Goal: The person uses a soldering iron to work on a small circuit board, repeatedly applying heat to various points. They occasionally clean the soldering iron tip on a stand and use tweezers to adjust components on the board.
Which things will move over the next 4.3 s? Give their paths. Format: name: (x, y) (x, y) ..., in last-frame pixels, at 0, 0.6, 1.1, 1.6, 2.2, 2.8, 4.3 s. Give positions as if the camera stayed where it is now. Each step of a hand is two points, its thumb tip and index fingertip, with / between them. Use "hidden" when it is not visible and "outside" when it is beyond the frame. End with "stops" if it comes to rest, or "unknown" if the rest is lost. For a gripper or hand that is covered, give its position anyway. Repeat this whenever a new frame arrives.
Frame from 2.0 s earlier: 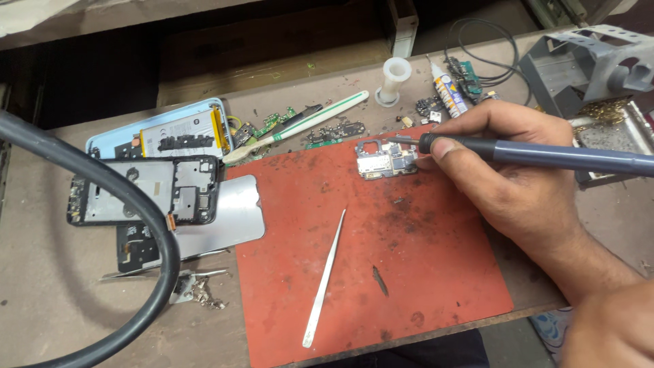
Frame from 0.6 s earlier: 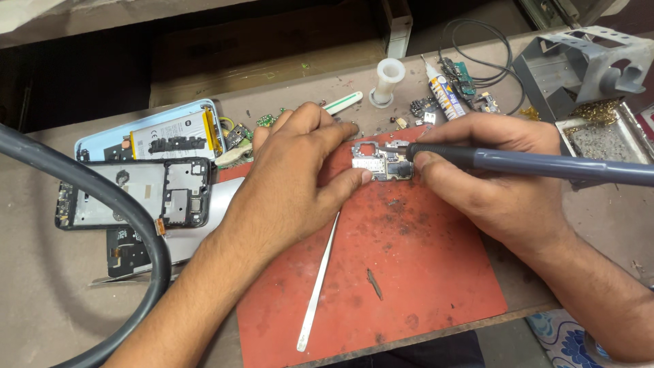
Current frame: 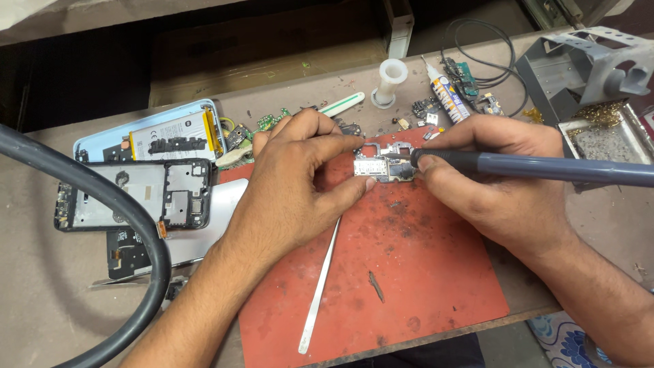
blue-handled soldering iron: (519, 166) (514, 170) (514, 168) (515, 170) (513, 167) (516, 163) (504, 170)
right hand: (427, 160)/(434, 153) (425, 166)/(432, 157) (425, 165)/(430, 156) (425, 166)/(430, 155) (423, 164)/(427, 155) (426, 158)/(428, 153) (412, 166)/(407, 148)

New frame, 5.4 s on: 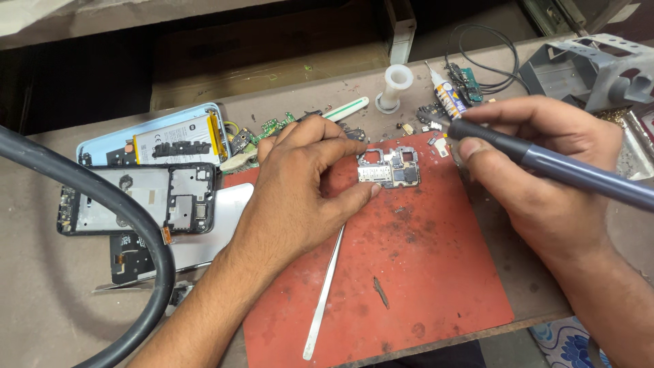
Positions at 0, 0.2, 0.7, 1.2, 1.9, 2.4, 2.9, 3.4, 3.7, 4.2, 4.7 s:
blue-handled soldering iron: (547, 164) (550, 145) (533, 153) (532, 153) (528, 160) (525, 166) (527, 164) (526, 166) (531, 157) (528, 167) (527, 173)
right hand: (470, 139)/(471, 115) (470, 142)/(467, 133) (450, 153)/(450, 142) (456, 149)/(458, 143) (445, 155)/(450, 148) (442, 158)/(448, 148) (444, 156)/(449, 147) (442, 159)/(448, 151) (450, 154)/(452, 145) (445, 160)/(447, 149) (446, 164)/(448, 152)

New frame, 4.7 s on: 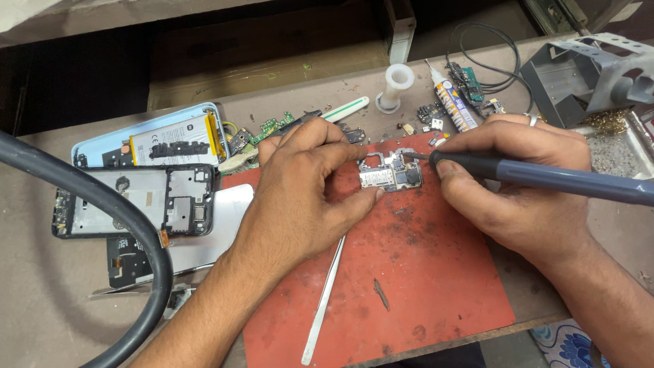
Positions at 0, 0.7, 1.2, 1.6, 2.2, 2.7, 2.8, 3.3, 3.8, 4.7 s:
blue-handled soldering iron: (529, 174) (538, 156) (535, 144) (530, 130) (528, 141) (527, 149) (527, 149) (527, 140) stops
right hand: (447, 165)/(449, 153) (454, 160)/(448, 140) (445, 153)/(445, 137) (446, 145)/(442, 137) (441, 154)/(440, 138) (441, 156)/(442, 143) (440, 157)/(440, 142) (441, 153)/(441, 140) stops

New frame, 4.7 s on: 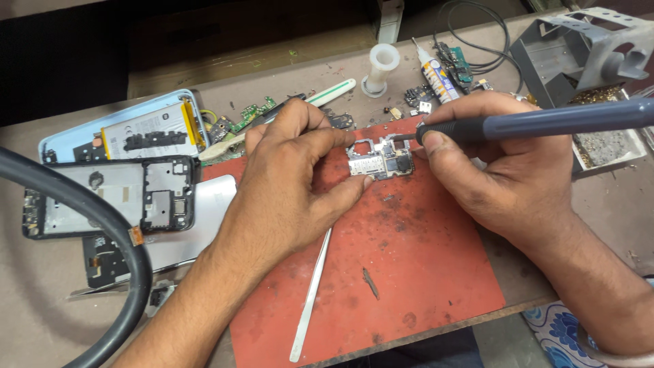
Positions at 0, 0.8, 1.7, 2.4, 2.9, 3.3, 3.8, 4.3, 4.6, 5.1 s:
blue-handled soldering iron: (523, 124) (522, 129) (525, 125) (523, 123) (525, 126) (523, 128) (526, 123) (523, 140) (527, 133) (527, 130)

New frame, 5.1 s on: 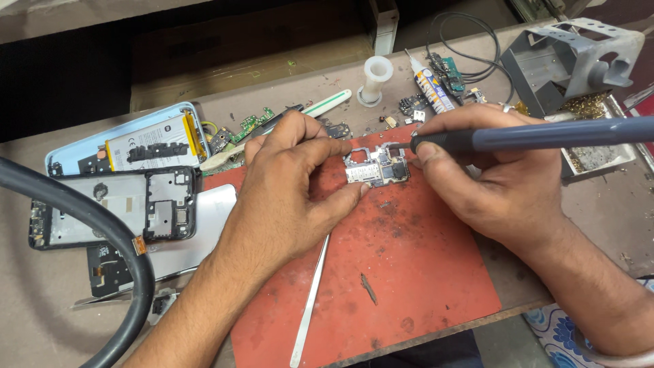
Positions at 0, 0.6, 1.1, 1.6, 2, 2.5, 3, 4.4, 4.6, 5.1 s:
blue-handled soldering iron: (518, 137) (534, 137) (536, 138) (535, 134) (532, 138) (506, 184) (517, 176) (539, 165) (552, 162) (544, 162)
small phone circuit board: (376, 167) (374, 166) (375, 163) (378, 165) (381, 167) (379, 185) (384, 182) (365, 149) (360, 157) (361, 159)
left hand: (358, 194)/(352, 151) (356, 194)/(348, 150) (359, 191)/(343, 154) (344, 169)/(344, 152) (339, 161)/(366, 150) (347, 163)/(363, 164) (355, 170)/(384, 147) (347, 185)/(350, 123) (344, 193)/(348, 136) (350, 189)/(355, 139)
right hand: (427, 148)/(425, 135) (450, 128)/(449, 108) (453, 123)/(448, 108) (455, 112)/(451, 99) (452, 111)/(450, 92) (417, 140)/(409, 108) (424, 156)/(416, 121) (464, 104)/(453, 78) (513, 106)/(478, 60) (449, 144)/(447, 106)

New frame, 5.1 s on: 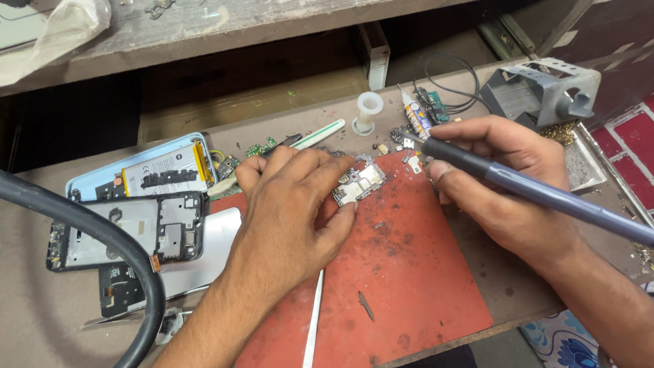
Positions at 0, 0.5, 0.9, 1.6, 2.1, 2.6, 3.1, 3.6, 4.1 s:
blue-handled soldering iron: (521, 185) (520, 174) (514, 186) (519, 167) (519, 185) (514, 195) (512, 211) (512, 179) (507, 188)
left hand: (349, 209)/(353, 164) (352, 217)/(353, 163) (337, 223)/(359, 159) (353, 217)/(351, 160) (354, 214)/(349, 165) (355, 214)/(348, 169) stops
right hand: (438, 169)/(435, 135) (430, 161)/(428, 136) (430, 169)/(426, 143) (447, 170)/(427, 155) (434, 176)/(434, 164) (429, 172)/(422, 159) (433, 183)/(424, 155) (424, 178)/(429, 168) (425, 183)/(428, 170)

